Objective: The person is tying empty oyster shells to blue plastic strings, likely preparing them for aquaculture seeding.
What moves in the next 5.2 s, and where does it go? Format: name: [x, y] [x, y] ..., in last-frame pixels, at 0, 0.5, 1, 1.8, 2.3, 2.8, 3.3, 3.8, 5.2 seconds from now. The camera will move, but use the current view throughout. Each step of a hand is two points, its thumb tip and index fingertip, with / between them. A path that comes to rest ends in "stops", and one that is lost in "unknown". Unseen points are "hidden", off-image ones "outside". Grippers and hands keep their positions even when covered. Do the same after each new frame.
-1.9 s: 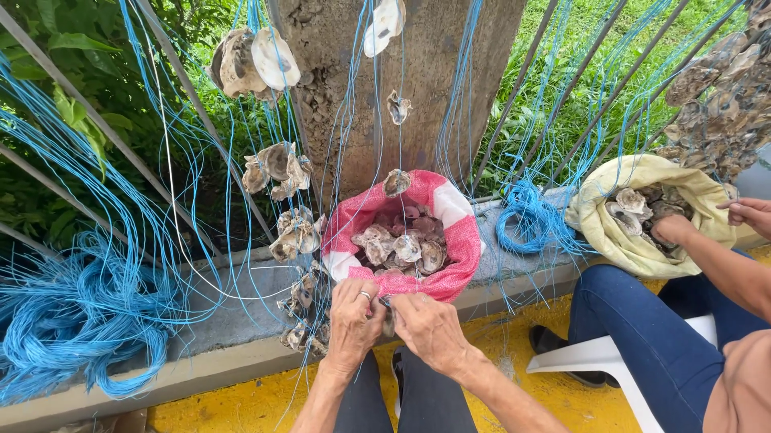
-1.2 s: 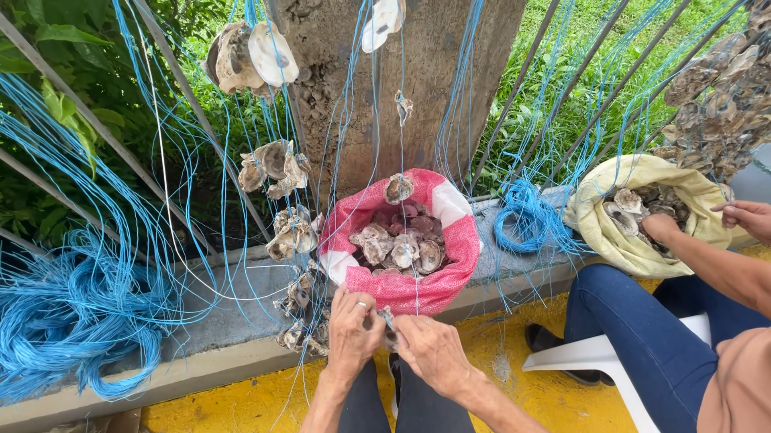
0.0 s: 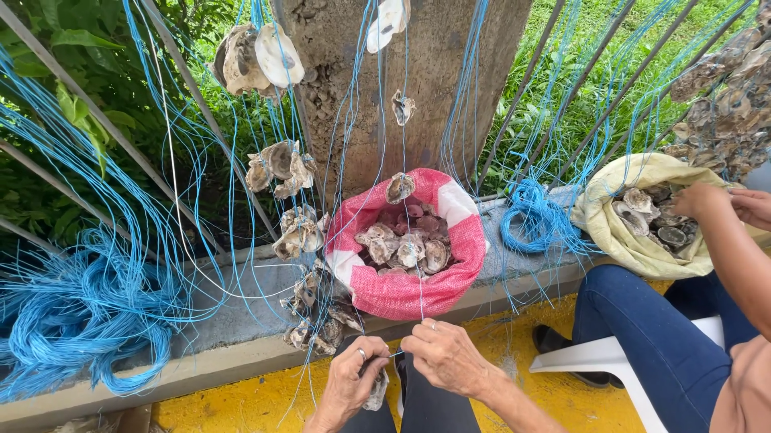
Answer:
small grey oyster shell: [376, 388] [405, 389] [398, 335] [394, 331] [390, 327] [391, 331] [387, 327] [387, 329] [383, 357]
small round oyster shell: [411, 250] [408, 247] [382, 282] [395, 282] [389, 283] [386, 287] [388, 291] [387, 300] [391, 308]
oval grey oyster shell: [400, 188] [396, 192] [383, 206] [391, 209] [389, 210] [388, 210] [393, 210] [389, 209] [386, 208]
blue string with tied shells: [404, 150] [398, 154] [387, 163] [392, 165] [388, 168] [390, 166] [393, 166] [390, 164] [389, 159]
left hand: [384, 362]/[383, 353] [404, 376]/[400, 370] [365, 262]/[376, 250] [395, 293]/[395, 273] [395, 295]/[393, 263] [392, 297]/[391, 261] [392, 302]/[394, 269] [394, 314]/[394, 280] [386, 309]/[397, 289]
right hand: [416, 355]/[411, 349] [410, 286]/[411, 273] [398, 302]/[394, 297] [396, 290]/[402, 286] [396, 296]/[401, 290] [392, 300]/[398, 294] [393, 302]/[398, 298] [396, 307]/[398, 307] [393, 333]/[391, 332]

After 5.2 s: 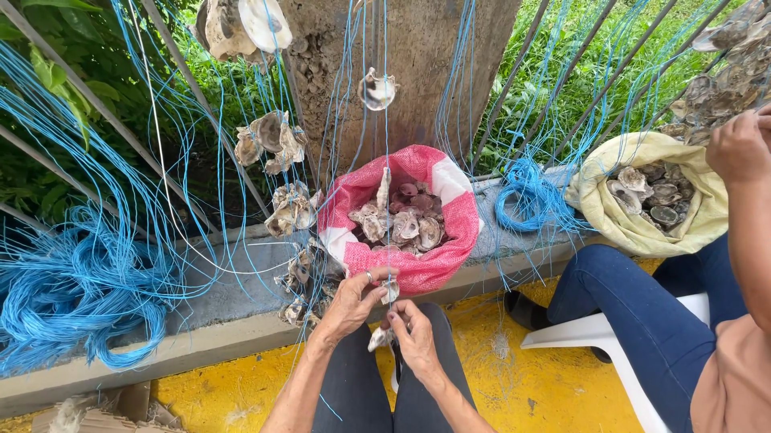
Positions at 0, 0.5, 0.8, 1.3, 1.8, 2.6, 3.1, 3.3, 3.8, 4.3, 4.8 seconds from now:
small grey oyster shell: [381, 338] [381, 360] [384, 357] [387, 356] [383, 354] [392, 356] [396, 311] [388, 325] [389, 312] [383, 305] [388, 302]
small round oyster shell: [389, 290] [387, 285] [391, 287] [387, 283] [385, 283] [382, 251] [391, 283] [398, 284] [395, 280] stops
oval grey oyster shell: [384, 189] [390, 186] [391, 190] [392, 189] [388, 178] [381, 156] [386, 189] [388, 186] [392, 190] [393, 181] [395, 179]
blue string with tied shells: [387, 138] [390, 138] [392, 140] [391, 140] [389, 136] [395, 117] [389, 141] [389, 139] stops
left hand: [384, 291]/[395, 270] [392, 286]/[395, 270] [397, 282]/[401, 276] [398, 281]/[395, 270] [381, 201]/[373, 182] [373, 229]/[379, 214] [390, 273]/[396, 264] [392, 266]/[400, 258] [386, 171]/[401, 160] [386, 179]/[395, 162] [390, 184]/[393, 160]
right hand: [391, 314]/[388, 314] [389, 330]/[384, 325] [391, 332]/[388, 321] [393, 331]/[389, 324] [392, 337]/[386, 328] [395, 309]/[385, 308] [412, 271]/[406, 261] [398, 225]/[393, 215] [396, 220]/[391, 215] [395, 194]/[394, 191] [394, 190]/[395, 184]

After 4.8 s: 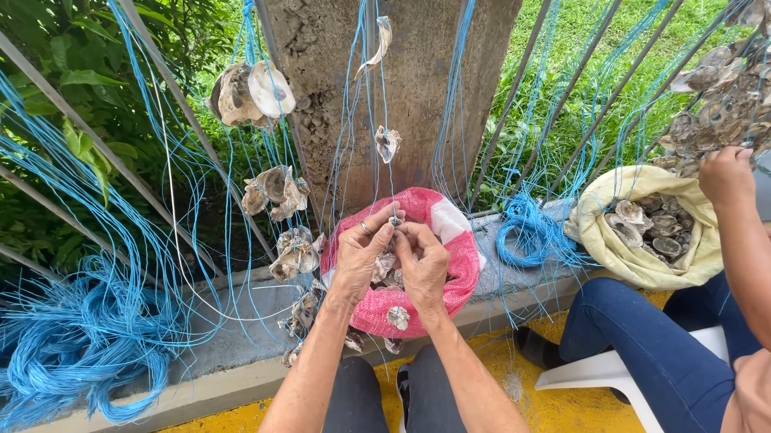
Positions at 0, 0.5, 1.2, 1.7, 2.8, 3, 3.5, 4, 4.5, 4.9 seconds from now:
small grey oyster shell: [393, 345] [396, 348] [391, 346] [391, 348] [380, 345] [382, 344] [382, 343] [385, 350] [401, 372] [406, 355]
small round oyster shell: [398, 318] [398, 314] [395, 312] [396, 314] [390, 307] [391, 308] [390, 306] [399, 307] [408, 312] [415, 317]
oval grey oyster shell: [395, 224] [394, 226] [393, 228] [393, 230] [389, 236] [390, 238] [392, 242] [387, 254] [404, 249] [415, 244]
left hand: [391, 229]/[393, 206] [392, 234]/[394, 210] [394, 240]/[394, 213] [397, 246]/[391, 211] [396, 249]/[387, 211] [397, 249]/[391, 215] [396, 249]/[395, 222] [383, 237]/[400, 227] [413, 230]/[422, 233] [388, 219]/[379, 205]
right hand: [395, 234]/[396, 229] [391, 230]/[397, 229] [394, 235]/[398, 233] [395, 237]/[397, 234] [392, 246]/[396, 244] [393, 247]/[397, 246] [396, 254]/[399, 252] [398, 302]/[393, 300] [407, 314]/[401, 308] [421, 303]/[414, 298]

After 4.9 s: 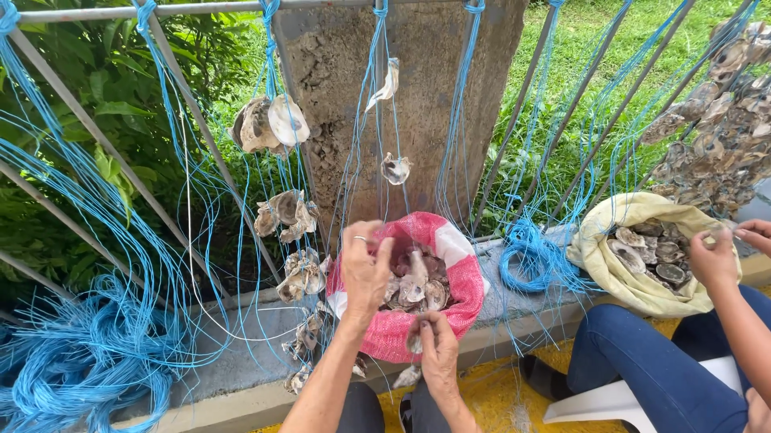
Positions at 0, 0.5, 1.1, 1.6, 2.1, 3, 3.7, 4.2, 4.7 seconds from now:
small round oyster shell: [417, 338] [412, 338] [412, 338] [412, 338] [426, 344] hidden [480, 324] stops
oval grey oyster shell: [417, 265] [402, 258] [402, 258] [402, 258] [412, 276] [451, 220] stops
blue string with tied shells: [406, 213] [400, 210] [400, 210] [400, 210] [407, 216] [439, 186] stops
blue plastic string: [379, 180] [379, 202] [449, 211] [398, 237] [351, 239] [411, 251] [423, 250] [407, 247] [472, 270]
left hand: [392, 240]/[383, 227] [368, 291]/[378, 283] [365, 420]/[364, 413] [395, 359]/[408, 344] [339, 367]/[347, 356] [414, 390]/[422, 390] [411, 291]/[412, 288] [430, 292]/[437, 287] [392, 280]/[388, 268]
right hand: [423, 324]/[416, 319] [437, 297]/[437, 279] [481, 337]/[466, 334] [408, 397]/[395, 388] [431, 333]/[425, 323] [469, 303]/[473, 281] [441, 425]/[430, 425] outside [458, 394]/[445, 395]

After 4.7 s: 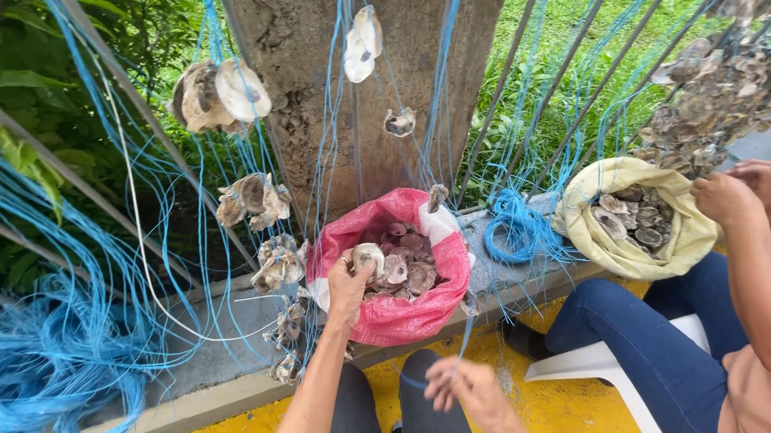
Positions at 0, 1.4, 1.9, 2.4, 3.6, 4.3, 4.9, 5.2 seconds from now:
blue plastic string: [458, 247] [471, 266] [545, 271] [485, 285] [480, 290] [487, 300] [488, 295] [518, 265]
large pale oyster shell: [367, 259] [399, 335] [357, 289] [358, 290] [370, 296] [375, 298] [379, 300] [385, 334]
left hand: [374, 261]/[369, 250] [406, 317]/[407, 314] [362, 288]/[351, 276] [356, 285]/[349, 281] [376, 294]/[357, 283] [382, 293]/[359, 279] [381, 299]/[374, 283] [385, 320]/[390, 313]
right hand: [448, 374]/[434, 375] [407, 311]/[402, 304] [447, 298]/[443, 291] [400, 315]/[399, 307] [399, 307]/[400, 301] [403, 306]/[404, 300] [388, 312]/[387, 300] [398, 323]/[386, 294]

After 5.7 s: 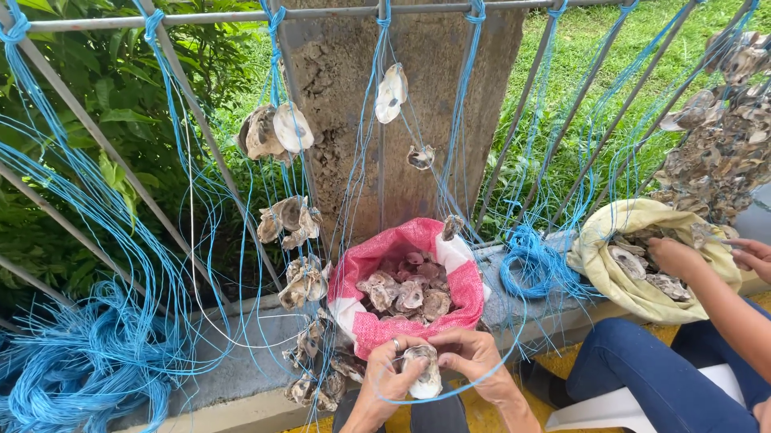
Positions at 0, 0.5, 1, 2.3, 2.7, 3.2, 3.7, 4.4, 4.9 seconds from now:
blue plastic string: [518, 289] [509, 320] [488, 272] [435, 125] [439, 46] [398, 56] [439, 62] [391, 57] [399, 67]
large pale oyster shell: [422, 370] [377, 267] [399, 140] [405, 104] [404, 107] [404, 87] [401, 96] [404, 93] [401, 105]
left hand: [425, 360]/[428, 346] [384, 251]/[400, 245] [400, 124]/[412, 129] [405, 87]/[404, 89] [405, 90]/[403, 91] [405, 91]/[404, 87] [399, 76]/[399, 78] [392, 75]/[389, 71] [401, 84]/[401, 83]
right hand: [439, 361]/[433, 342] [604, 327]/[597, 323] [706, 264]/[693, 267] [455, 113]/[454, 104] [414, 65]/[428, 25] [410, 59]/outside [437, 97]/[436, 86] [412, 68]/[397, 56] [402, 74]/[399, 73]

